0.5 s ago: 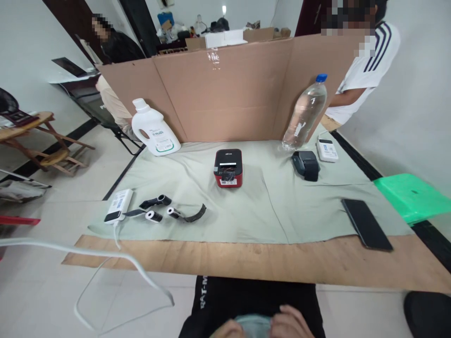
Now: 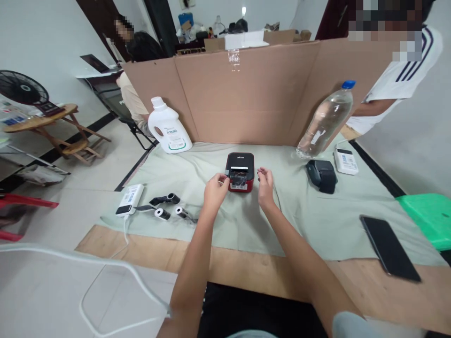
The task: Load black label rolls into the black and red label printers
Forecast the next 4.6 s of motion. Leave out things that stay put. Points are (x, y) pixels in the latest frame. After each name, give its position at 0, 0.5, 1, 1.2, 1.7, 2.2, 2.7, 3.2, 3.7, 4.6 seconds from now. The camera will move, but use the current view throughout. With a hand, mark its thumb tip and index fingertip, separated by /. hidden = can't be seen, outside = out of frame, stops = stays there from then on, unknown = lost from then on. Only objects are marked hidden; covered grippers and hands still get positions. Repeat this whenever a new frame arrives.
black label roll with white core: hidden hidden hidden (241, 167) (241, 167) (241, 165) (240, 169) (206, 158) (180, 187) (186, 188)
black label roll with white core: (181, 212) (181, 212) (181, 212) (181, 212) (181, 212) (181, 212) (181, 212) (181, 212) (181, 212) (239, 163)
left hand: (228, 179)/(228, 180) (227, 174)/(224, 170) (228, 174)/(225, 169) (227, 172)/(226, 169) (235, 166)/(234, 159) (240, 165)/(246, 162) (242, 168)/(246, 168) (212, 161)/(210, 153) (182, 186)/(178, 178) (240, 165)/(245, 160)

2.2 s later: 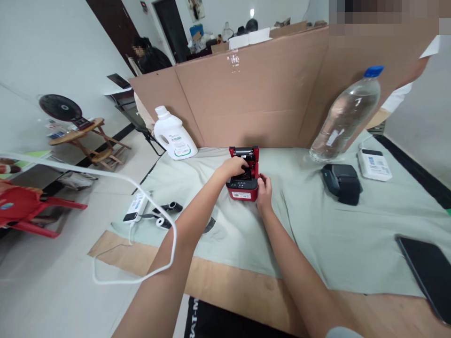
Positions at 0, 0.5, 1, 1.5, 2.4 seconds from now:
black label roll with white core: (244, 172) (243, 176) (205, 166) (180, 195) (183, 198)
black label roll with white core: (182, 223) (182, 223) (182, 223) (182, 223) (240, 171)
left hand: (243, 172)/(249, 168) (245, 175)/(250, 175) (211, 169)/(210, 160) (183, 195)/(179, 186) (240, 173)/(246, 167)

